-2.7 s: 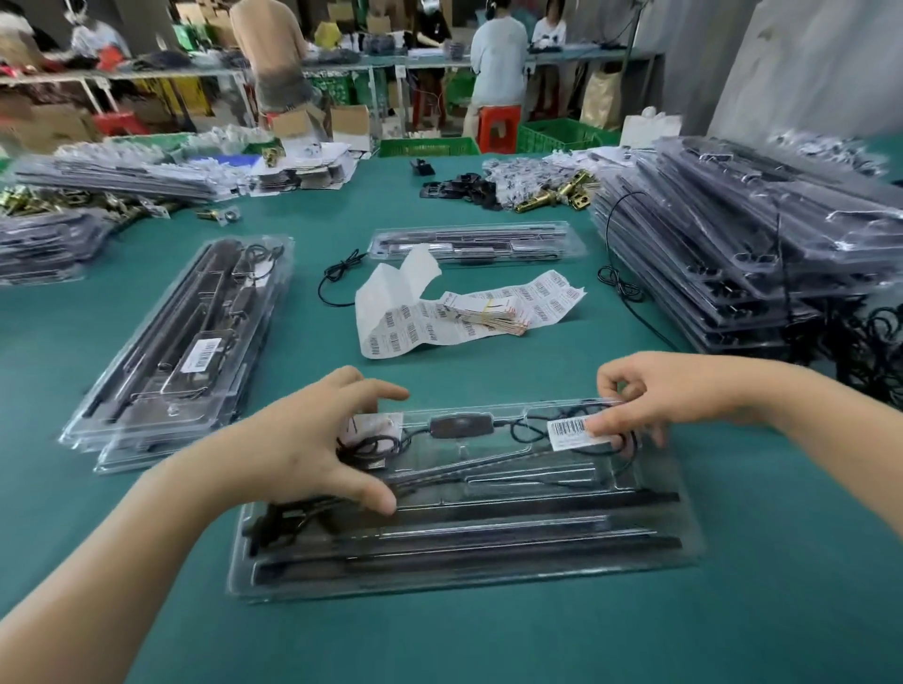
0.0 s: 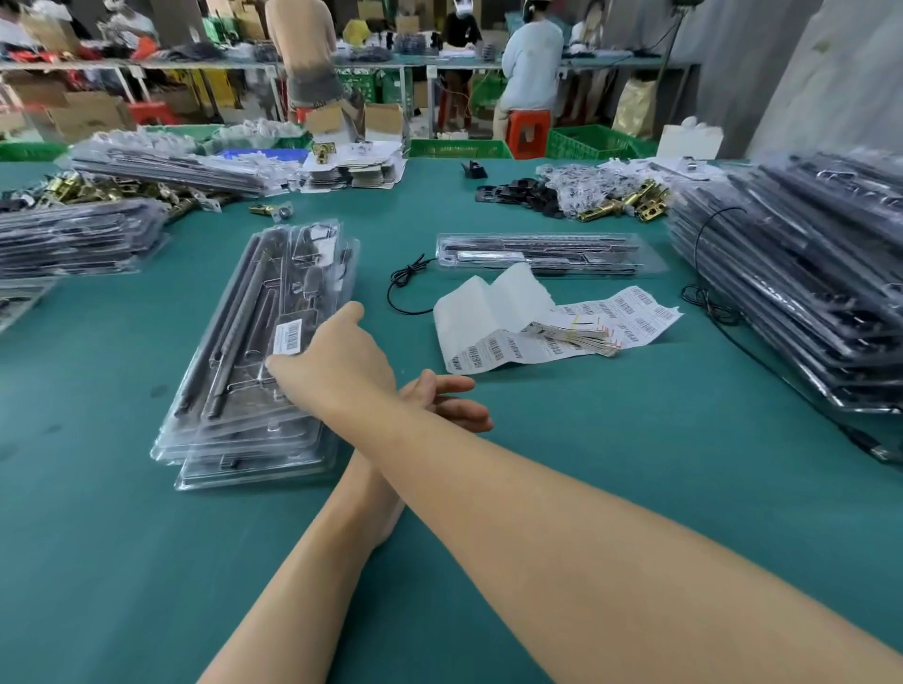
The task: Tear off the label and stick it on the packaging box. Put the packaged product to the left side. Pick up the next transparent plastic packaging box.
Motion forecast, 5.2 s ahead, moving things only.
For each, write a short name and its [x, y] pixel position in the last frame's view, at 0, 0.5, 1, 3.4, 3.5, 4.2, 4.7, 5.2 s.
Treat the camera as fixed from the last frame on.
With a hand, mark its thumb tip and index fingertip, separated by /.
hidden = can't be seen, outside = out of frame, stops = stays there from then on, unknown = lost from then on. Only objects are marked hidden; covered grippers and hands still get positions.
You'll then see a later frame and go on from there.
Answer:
clear plastic package with barcode label: [261, 331] [284, 325] stops
clear plastic package with black rods: [547, 254] [547, 254] [547, 254] [676, 303] [659, 379] [658, 442] [629, 440] [625, 441]
black USB cable: [408, 275] [408, 275] [408, 275] [446, 404] [448, 468] [408, 509] stops
right hand: [281, 358]/[333, 329] [273, 366]/[275, 328] [485, 327]/[495, 332] [684, 401]/[631, 375] [736, 422]/[651, 440] [673, 485]/[648, 494] [693, 496]/[678, 462] [678, 480]/[664, 478]

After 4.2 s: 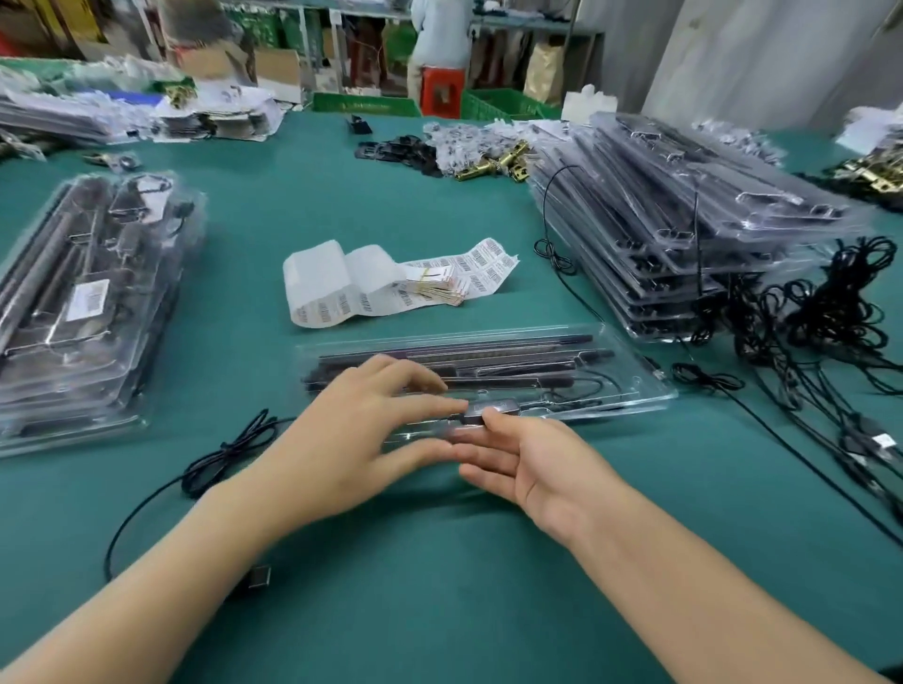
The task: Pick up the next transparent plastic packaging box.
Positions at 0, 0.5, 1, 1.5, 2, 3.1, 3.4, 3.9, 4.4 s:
clear plastic package with black rods: [480, 378] [457, 379] [456, 379] [454, 383] stops
left hand: [452, 453]/[461, 412] [428, 440]/[448, 423] [426, 440]/[447, 425] [428, 439]/[444, 432] [432, 439]/[447, 431] [472, 442]/[489, 422] [471, 440]/[490, 420] [472, 432]/[489, 419] [417, 479]/[483, 431]
right hand: [477, 411]/[457, 422] [491, 419]/[486, 392] [483, 407]/[480, 408] [584, 398]/[580, 367] [628, 400]/[625, 395] [622, 408]/[622, 388] [577, 412]/[566, 366] [577, 409]/[560, 372] [568, 418]/[562, 371]

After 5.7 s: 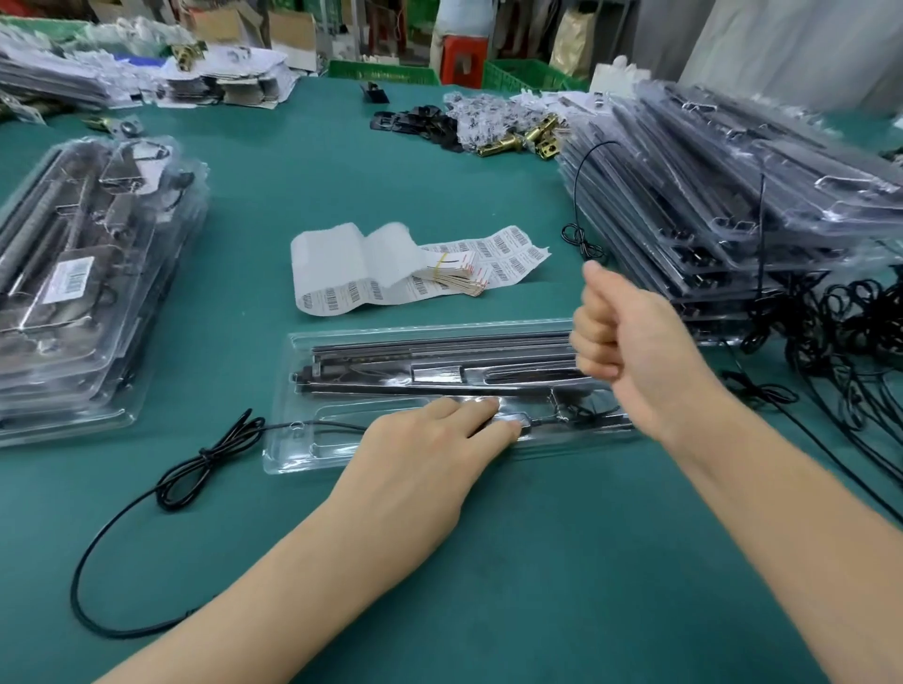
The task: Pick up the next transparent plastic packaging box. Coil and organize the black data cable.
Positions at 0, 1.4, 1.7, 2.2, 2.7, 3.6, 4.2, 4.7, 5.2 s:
clear plastic package with black rods: [466, 388] [489, 387] [488, 386] [491, 400] stops
black USB cable: [207, 460] [207, 460] [207, 460] [220, 469] [212, 495] [250, 599] [399, 473] [410, 550] [317, 521]
left hand: [435, 490]/[508, 438] [283, 242]/[257, 231] [289, 315]/[281, 294] [222, 484]/[210, 477] [210, 510]/[245, 469] [268, 612]/[290, 576] [449, 411]/[420, 396] [435, 570]/[467, 502] [334, 571]/[341, 463]
right hand: [585, 268]/[629, 318] [456, 379]/[474, 380] [469, 380]/[481, 387] [418, 482]/[414, 467] [395, 450]/[428, 469] [397, 450]/[425, 469] [417, 570]/[348, 607] [480, 592]/[473, 597] [349, 492]/[338, 472]

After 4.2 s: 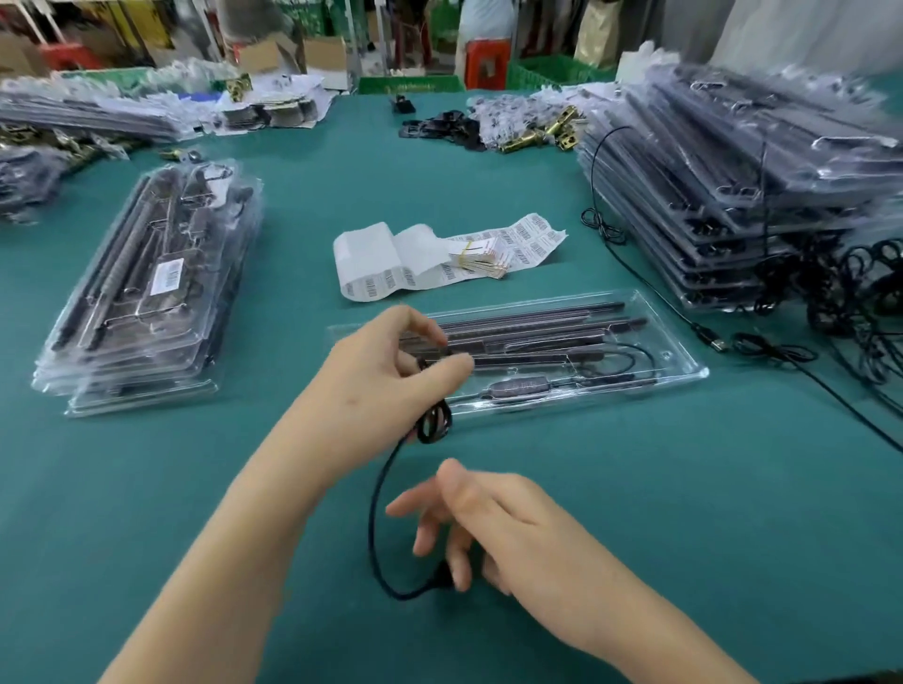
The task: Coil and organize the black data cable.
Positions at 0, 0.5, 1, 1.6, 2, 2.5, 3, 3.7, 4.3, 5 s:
black USB cable: [432, 413] [442, 474] [367, 453] [349, 421] [364, 419] [379, 416] [366, 432] [368, 433] [397, 406] [383, 423]
left hand: [470, 359]/[447, 351] [463, 489]/[488, 435] [383, 485]/[385, 404] [369, 446]/[367, 392] [392, 445]/[380, 406] [394, 598]/[434, 582] [397, 527]/[401, 533] [333, 395]/[356, 375] [374, 446]/[391, 426] [395, 475]/[369, 388]
right hand: [445, 463]/[394, 511] [502, 506]/[496, 511] [392, 433]/[382, 421] [384, 445]/[362, 432] [369, 454]/[387, 465] [382, 447]/[392, 458] [383, 454]/[392, 459] [383, 455]/[388, 460] [397, 430]/[409, 447] [400, 456]/[408, 445]

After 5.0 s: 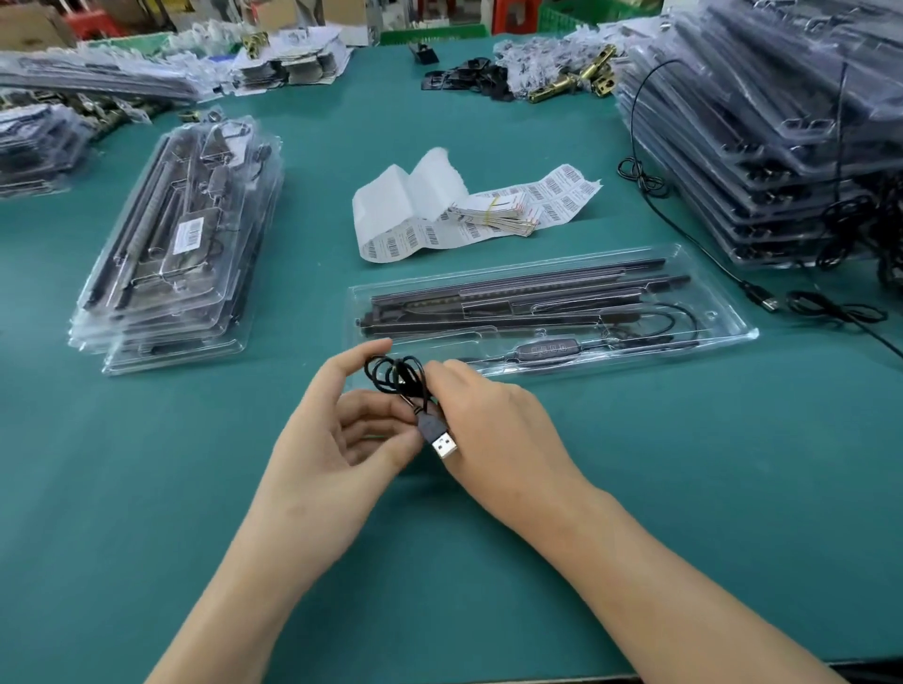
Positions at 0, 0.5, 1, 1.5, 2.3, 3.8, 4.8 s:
black USB cable: [405, 384] [400, 385] [395, 391] [380, 402] [370, 414] [423, 402] [443, 404]
left hand: [417, 434]/[389, 346] [398, 398]/[381, 400] [420, 414]/[379, 372] [413, 418]/[405, 403] [387, 405]/[391, 391] [373, 375]/[369, 368] [377, 388]/[367, 393]
right hand: [422, 417]/[430, 406] [412, 399]/[426, 401] [434, 409]/[427, 403] [441, 430]/[409, 403] [424, 397]/[422, 404] [436, 380]/[427, 415] [448, 380]/[455, 408]

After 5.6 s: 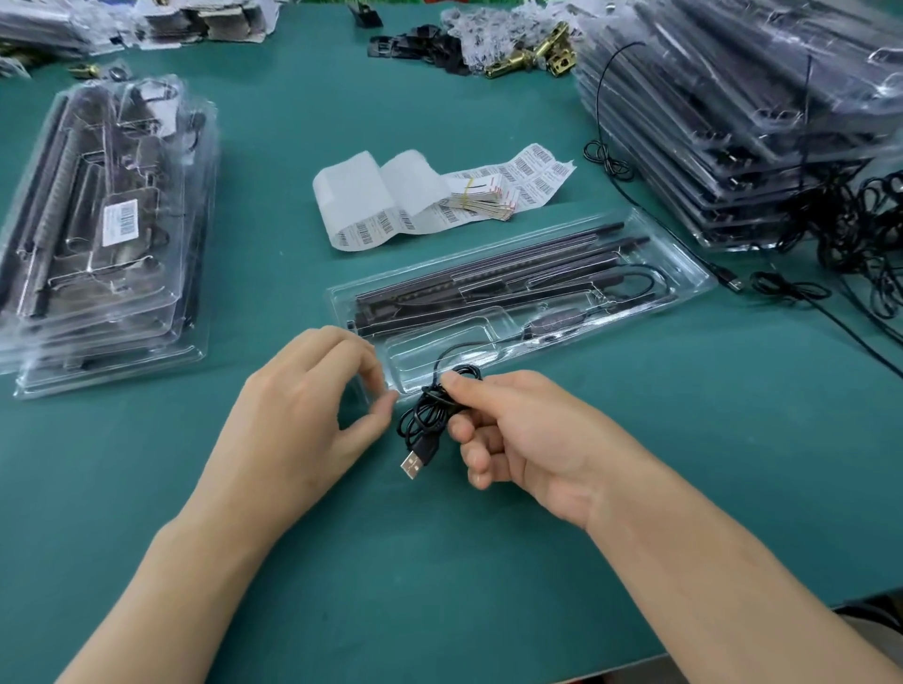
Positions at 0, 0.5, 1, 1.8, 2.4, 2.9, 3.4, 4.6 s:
black USB cable: [436, 406] [432, 401] [435, 396] [440, 391] [444, 390] [442, 390] [455, 389] [430, 388]
right hand: [436, 378]/[452, 408] [437, 372]/[438, 401] [444, 393]/[442, 415] [454, 385]/[446, 398] [465, 359]/[466, 380] [472, 357]/[467, 385] [483, 351]/[482, 378] [462, 428]/[465, 364]

